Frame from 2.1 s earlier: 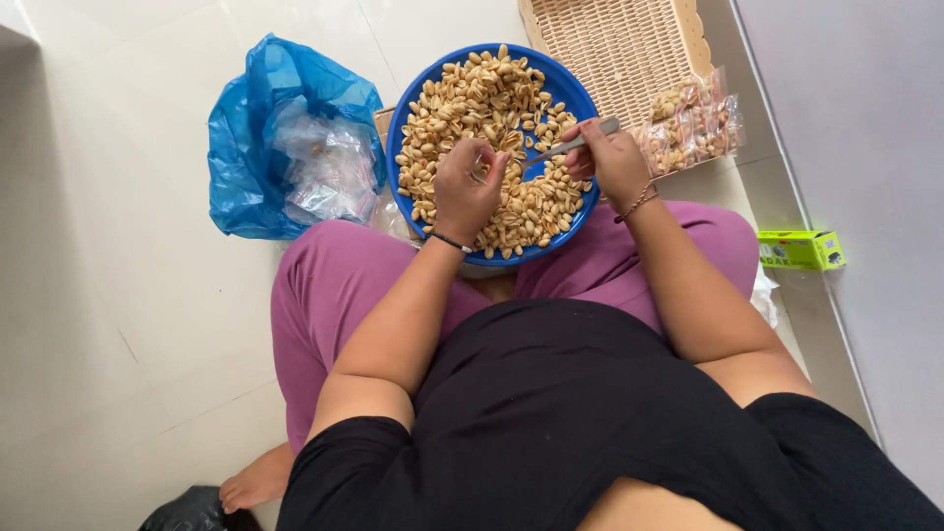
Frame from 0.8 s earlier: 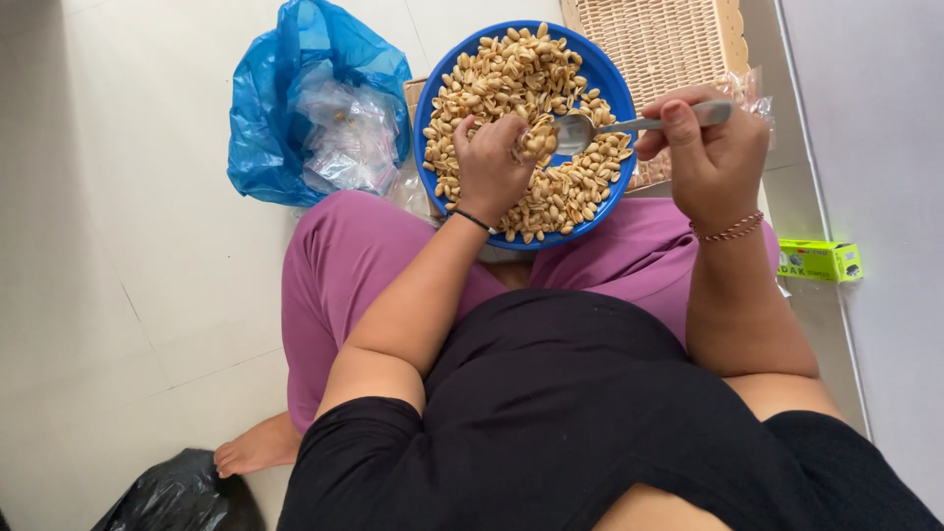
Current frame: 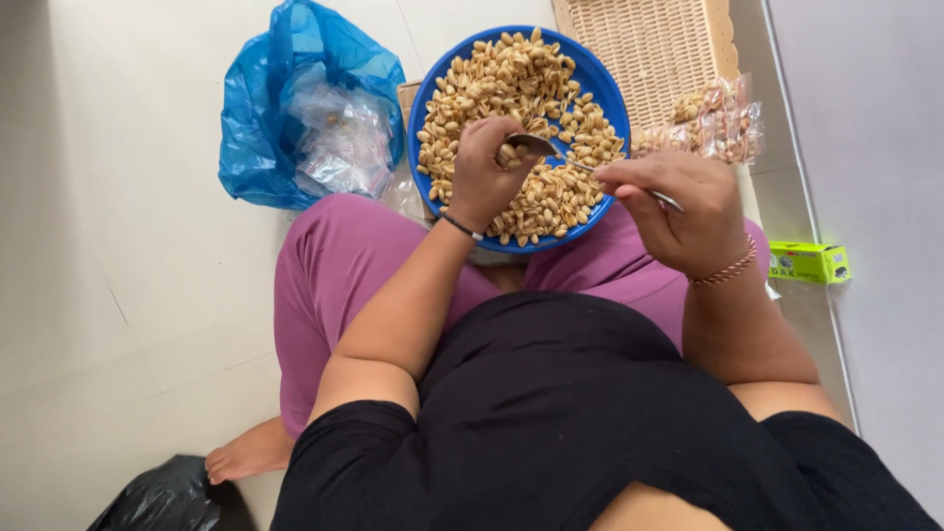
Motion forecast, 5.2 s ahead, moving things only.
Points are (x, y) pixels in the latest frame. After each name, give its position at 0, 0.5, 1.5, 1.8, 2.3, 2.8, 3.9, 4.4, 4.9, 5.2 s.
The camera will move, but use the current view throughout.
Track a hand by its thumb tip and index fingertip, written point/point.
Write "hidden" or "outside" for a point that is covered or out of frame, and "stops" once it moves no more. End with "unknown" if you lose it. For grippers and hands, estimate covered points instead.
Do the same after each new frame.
metal spoon: (587, 168) (593, 171) (601, 173) (611, 153) (602, 159) (596, 160) (567, 124) stops
small clear packet of peanuts: (512, 153) (510, 151) (506, 157) (504, 151) (495, 154) (519, 162) (545, 141) (549, 155) (549, 156) (559, 142)
left hand: (536, 140)/(519, 141) (540, 148)/(521, 131) (538, 143)/(523, 141) (532, 147)/(521, 134) (496, 157)/(506, 91) (519, 170)/(518, 69) (551, 151)/(547, 132) (544, 146)/(541, 137) (548, 141)/(543, 140) (568, 153)/(557, 136)
right hand: (627, 181)/(602, 173) (627, 199)/(611, 189) (638, 203)/(606, 187) (667, 166)/(640, 164) (635, 180)/(625, 163) (619, 187)/(609, 167) (559, 141)/(563, 137) (561, 142)/(560, 140) (554, 147)/(557, 142) (575, 133)/(577, 123)

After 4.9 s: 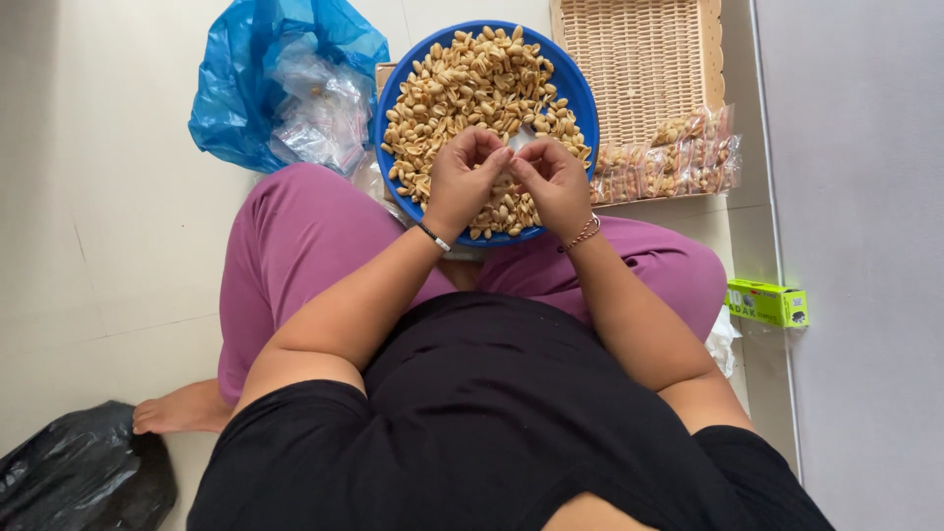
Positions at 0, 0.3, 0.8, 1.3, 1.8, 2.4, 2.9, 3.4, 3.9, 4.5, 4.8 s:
left hand: (509, 153)/(503, 151) (525, 167)/(517, 150) (518, 173)/(517, 156) (516, 187)/(514, 152) (519, 184)/(521, 157) (506, 174)/(516, 176) (518, 191)/(522, 168) (510, 164)/(522, 165) (518, 186)/(520, 157) (524, 198)/(523, 174) (524, 193)/(522, 169)
right hand: (514, 160)/(519, 156) (533, 148)/(538, 139) (554, 154)/(547, 139) (515, 179)/(526, 158) (520, 173)/(530, 151) (532, 189)/(525, 153) (521, 177)/(530, 151) (560, 165)/(567, 103) (524, 169)/(528, 151) (523, 166)/(530, 141) (525, 164)/(530, 151)

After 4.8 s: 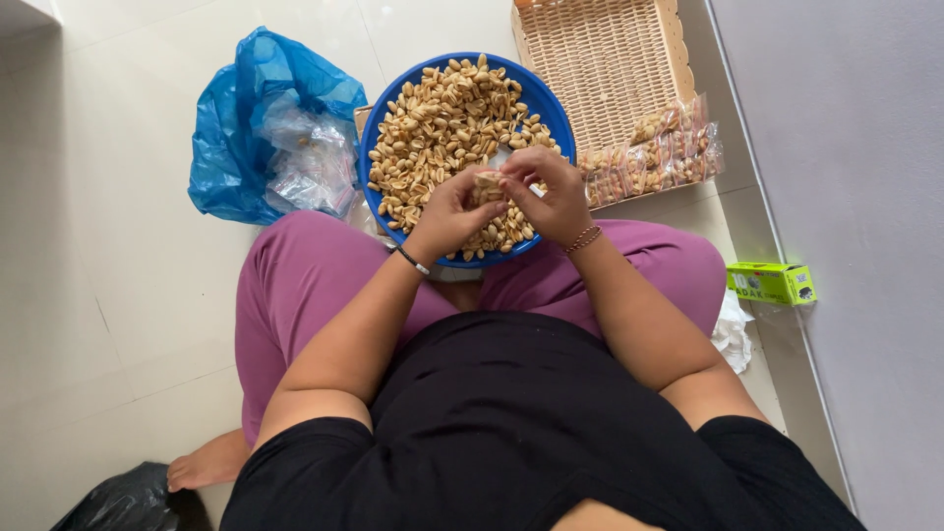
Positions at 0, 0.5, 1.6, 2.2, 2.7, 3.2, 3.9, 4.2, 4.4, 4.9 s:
small clear packet of peanuts: (490, 186) (490, 183) (488, 189) (488, 183) (485, 183) (492, 189) (639, 127) (668, 145) (665, 145) (665, 136)
left hand: (505, 207)/(500, 184) (504, 196)/(503, 176) (480, 178)/(484, 177) (513, 196)/(493, 144) (502, 194)/(489, 158) (498, 199)/(499, 175) (463, 171)/(458, 145) (392, 140)/(384, 121) (294, 117)/(283, 101) (351, 147)/(323, 127)
right hand: (500, 179)/(503, 167) (502, 177)/(504, 177) (498, 186)/(493, 185) (510, 179)/(501, 172) (506, 189)/(495, 178) (503, 185)/(509, 178) (651, 124)/(658, 121) (677, 137)/(686, 143) (673, 142)/(685, 133) (685, 124)/(703, 102)

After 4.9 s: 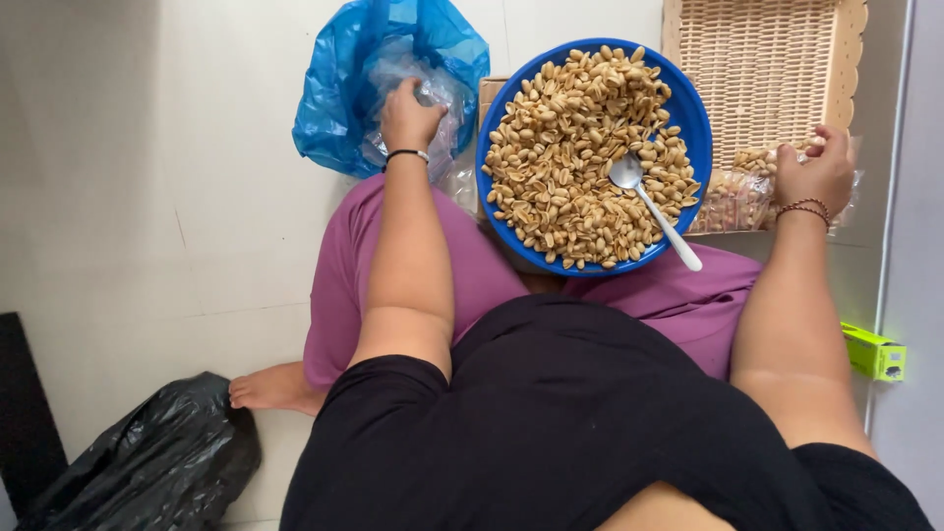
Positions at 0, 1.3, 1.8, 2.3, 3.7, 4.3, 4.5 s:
small clear packet of peanuts: (770, 156) (754, 167) (758, 174) (785, 168) stops
small empty clear plastic pouch: hidden hidden (423, 114) (436, 114) (483, 83) (602, 165) (610, 170)
left hand: (441, 108)/(418, 83) (420, 107)/(418, 106) (416, 107)/(413, 101) (427, 116)/(424, 113) (468, 86)/(466, 85) (605, 167)/(594, 161) (603, 170)/(601, 163)
right hand: (789, 148)/(815, 130) (775, 152)/(784, 148) (776, 152)/(782, 147) (743, 368)/(732, 367) (778, 320)/(771, 309) (581, 191)/(600, 177) (599, 182)/(600, 182)

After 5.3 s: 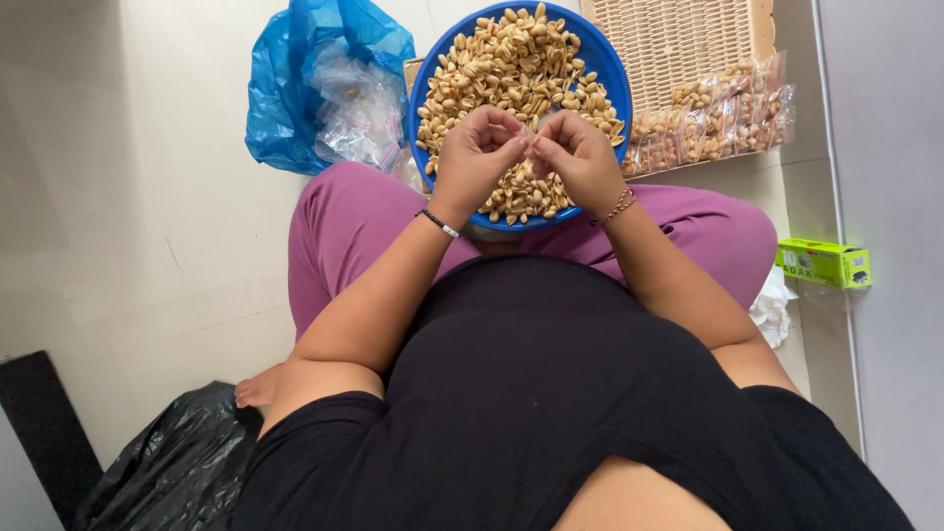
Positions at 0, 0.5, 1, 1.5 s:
small empty clear plastic pouch: (533, 139) (517, 149) (516, 139) (520, 149)
left hand: (524, 140)/(518, 128) (438, 139)/(432, 143) (287, 296)/(290, 303) (299, 295)/(291, 289)
right hand: (536, 139)/(537, 141) (544, 149)/(523, 149) (544, 140)/(523, 140) (551, 151)/(530, 144)

